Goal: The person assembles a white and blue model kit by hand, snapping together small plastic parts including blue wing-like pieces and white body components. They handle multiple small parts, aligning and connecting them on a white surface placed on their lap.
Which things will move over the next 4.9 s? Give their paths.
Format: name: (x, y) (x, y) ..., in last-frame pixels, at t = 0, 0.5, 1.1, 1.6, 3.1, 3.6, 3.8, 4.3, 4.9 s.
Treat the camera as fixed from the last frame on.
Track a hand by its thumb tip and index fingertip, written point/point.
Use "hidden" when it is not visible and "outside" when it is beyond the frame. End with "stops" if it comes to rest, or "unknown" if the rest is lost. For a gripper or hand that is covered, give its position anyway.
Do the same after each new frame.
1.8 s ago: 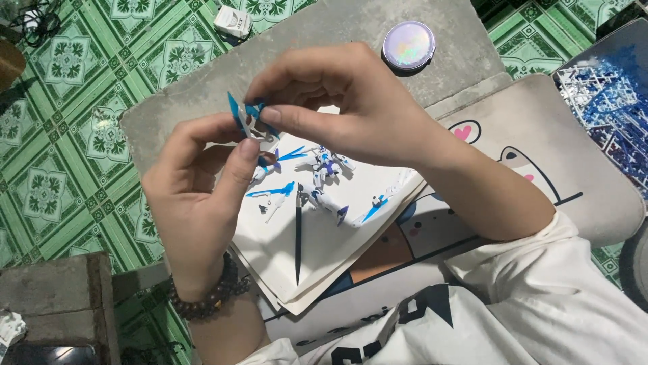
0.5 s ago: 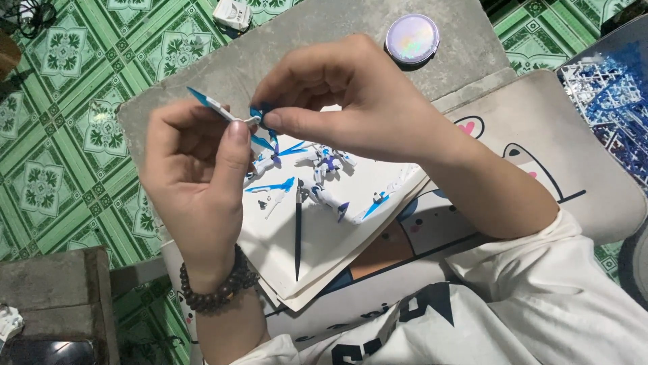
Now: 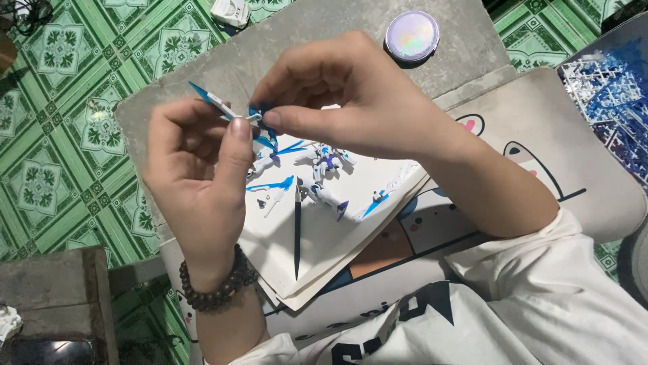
long blue and white wing piece: (232, 116) (214, 134) (224, 118) (239, 119) (246, 120) (244, 122) stops
small translucent blue fin piece: (262, 120) (264, 114) (266, 101) (266, 103) (267, 108) (263, 113) (261, 112) (259, 110) (257, 106)
left hand: (242, 126)/(215, 112) (222, 130)/(204, 121) (229, 121)/(166, 81) (245, 130)/(234, 104) (254, 125)/(241, 117) stops
right hand: (272, 128)/(256, 108) (273, 121)/(256, 98) (275, 107)/(262, 86) (272, 109)/(259, 85) (276, 125)/(264, 110) (286, 135)/(257, 111) (284, 133)/(258, 111) (283, 127)/(250, 107) (282, 115)/(264, 101)

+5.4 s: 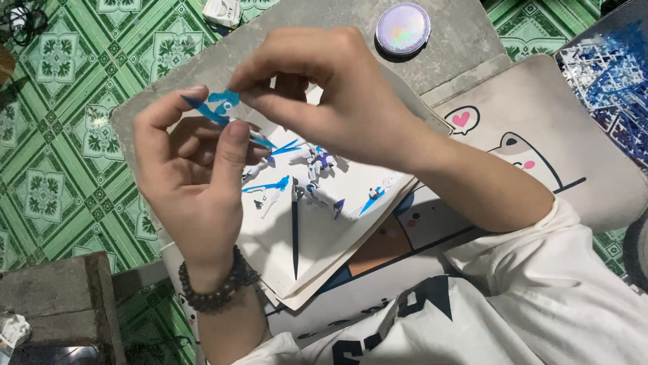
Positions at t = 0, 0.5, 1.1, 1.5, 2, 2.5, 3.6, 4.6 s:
long blue and white wing piece: (227, 122) (239, 133) (246, 141) (246, 140) (215, 131) (217, 118) (225, 113) (219, 117)
small translucent blue fin piece: (225, 98) (251, 123) (256, 121) (254, 123) (254, 121) (247, 111) (248, 115) (237, 115)
left hand: (246, 122)/(200, 92) (253, 138)/(225, 100) (256, 151)/(244, 128) (258, 149)/(244, 129) (235, 139)/(222, 127) (226, 134)/(198, 109) (241, 128)/(223, 116) (232, 126)/(212, 120)
right hand: (255, 104)/(239, 96) (263, 113)/(245, 116) (259, 119)/(227, 69) (252, 122)/(224, 77) (256, 118)/(231, 80) (251, 109)/(229, 65) (249, 115)/(230, 93) (243, 120)/(228, 74)

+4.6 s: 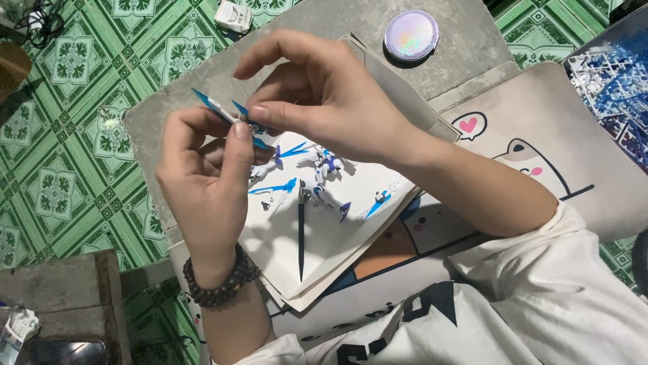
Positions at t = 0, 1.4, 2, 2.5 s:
long blue and white wing piece: (231, 119) (225, 129) (214, 145) (209, 160)
small translucent blue fin piece: (249, 117) (241, 124) (235, 137) (234, 157)
left hand: (243, 128)/(224, 122) (240, 140)/(217, 131) (241, 155)/(226, 133) (243, 173)/(231, 151)
right hand: (255, 122)/(242, 78) (258, 133)/(243, 92) (261, 152)/(254, 146) (266, 173)/(248, 155)

